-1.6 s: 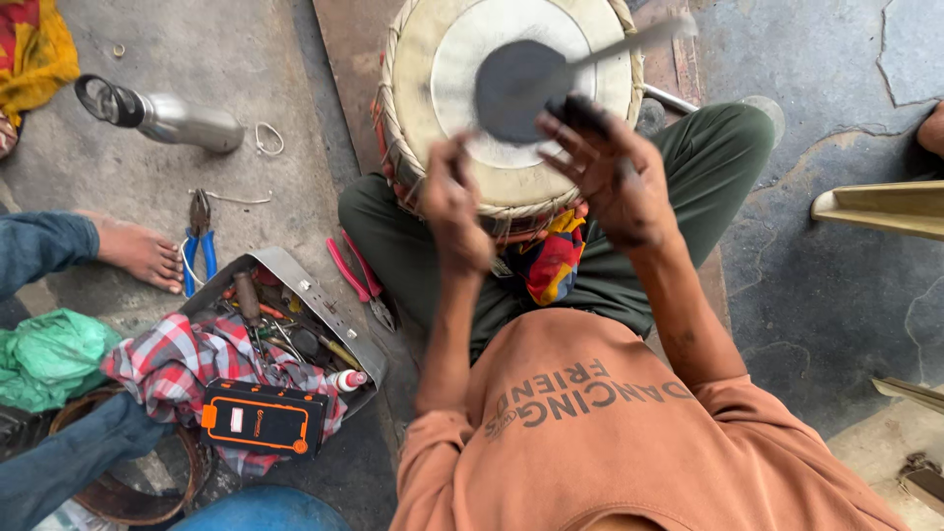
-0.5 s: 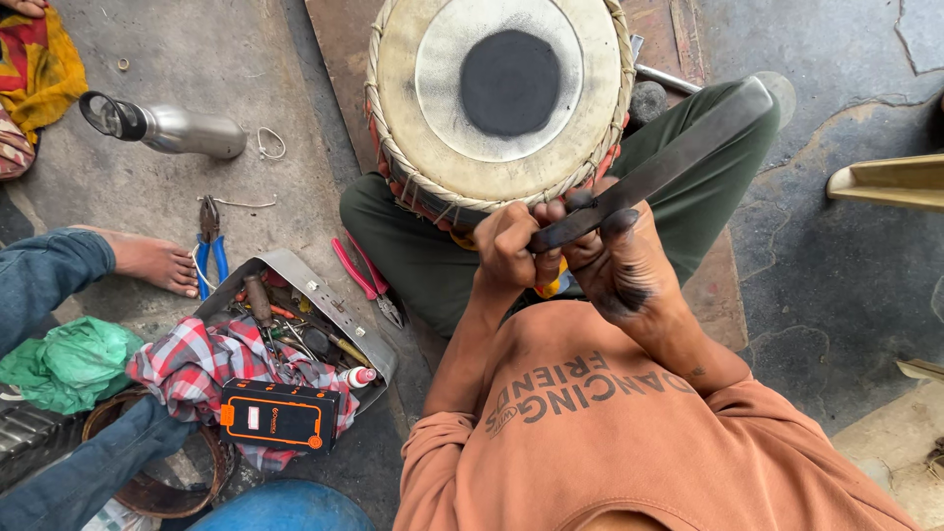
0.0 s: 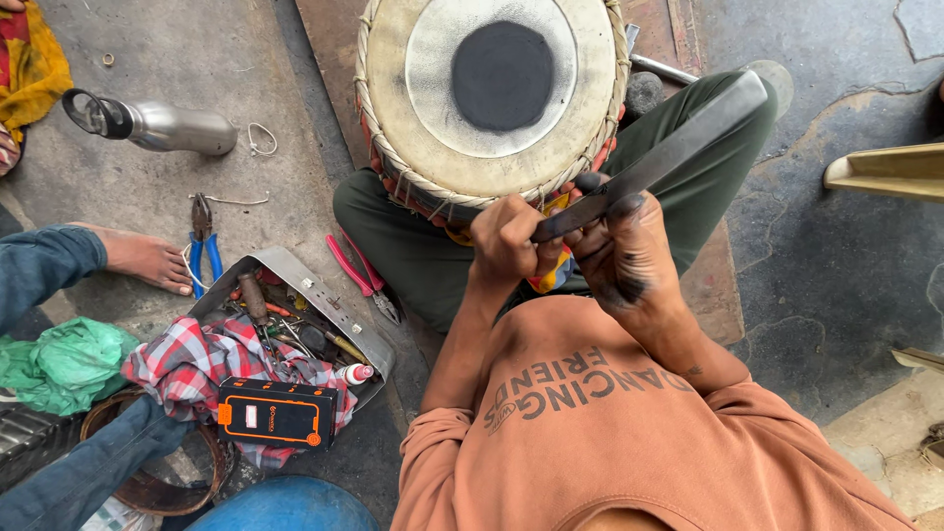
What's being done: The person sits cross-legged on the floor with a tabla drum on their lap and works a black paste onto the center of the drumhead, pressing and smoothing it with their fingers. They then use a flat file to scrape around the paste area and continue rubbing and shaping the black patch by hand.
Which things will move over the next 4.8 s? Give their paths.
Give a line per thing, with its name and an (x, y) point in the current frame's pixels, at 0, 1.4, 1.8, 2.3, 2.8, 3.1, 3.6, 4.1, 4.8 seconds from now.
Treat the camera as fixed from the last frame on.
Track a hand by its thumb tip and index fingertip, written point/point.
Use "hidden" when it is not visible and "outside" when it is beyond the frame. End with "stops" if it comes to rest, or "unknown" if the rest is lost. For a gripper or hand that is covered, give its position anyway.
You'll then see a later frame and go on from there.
tabla drum: (491, 80) (487, 103) (488, 102) (498, 101) (514, 97) (514, 95) (552, 69) (573, 59) (569, 48)
flat metal file: (652, 159) outside outside outside outside outside hidden hidden hidden
left hand: (563, 232)/(537, 215) (345, 111)/(371, 120) (318, 70)/(332, 64) (475, 32)/outside (568, 44)/outside (619, 316)/(654, 269) (481, 154)/(433, 113) (502, 142)/(443, 92) (498, 126)/(446, 95)
right hand: (626, 206)/(591, 180) outside outside (613, 131)/(625, 91) (607, 180)/(614, 167) (635, 194)/(646, 180) (503, 148)/(479, 80) (521, 99)/(505, 70) (509, 78)/(486, 36)

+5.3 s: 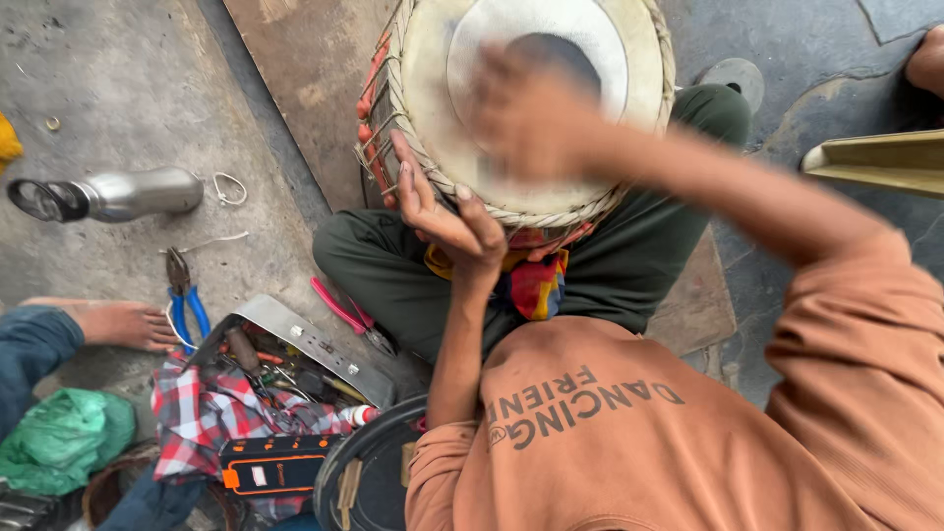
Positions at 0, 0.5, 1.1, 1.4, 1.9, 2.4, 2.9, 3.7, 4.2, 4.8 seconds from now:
tabla drum: (527, 91) (509, 127) (511, 124) (517, 114) (520, 114) (509, 108) (500, 104) (503, 114) (503, 112) (494, 100)
left hand: (468, 188)/(410, 163) (451, 240)/(409, 214) (468, 239)/(429, 213) (479, 230)/(441, 205) (485, 228)/(441, 206) (475, 220)/(414, 212) (433, 214)/(391, 198) (449, 124)/(372, 59) (456, 136)/(372, 61) (445, 101)/(378, 16)
right hand: (528, 86)/(517, 57) (621, 95)/(619, 29) (488, 164)/(474, 109) (511, 145)/(482, 91) (500, 204)/(452, 172) (415, 25)/outside outside (606, 253)/(596, 179) (568, 253)/(557, 192) (646, 85)/(639, 19)

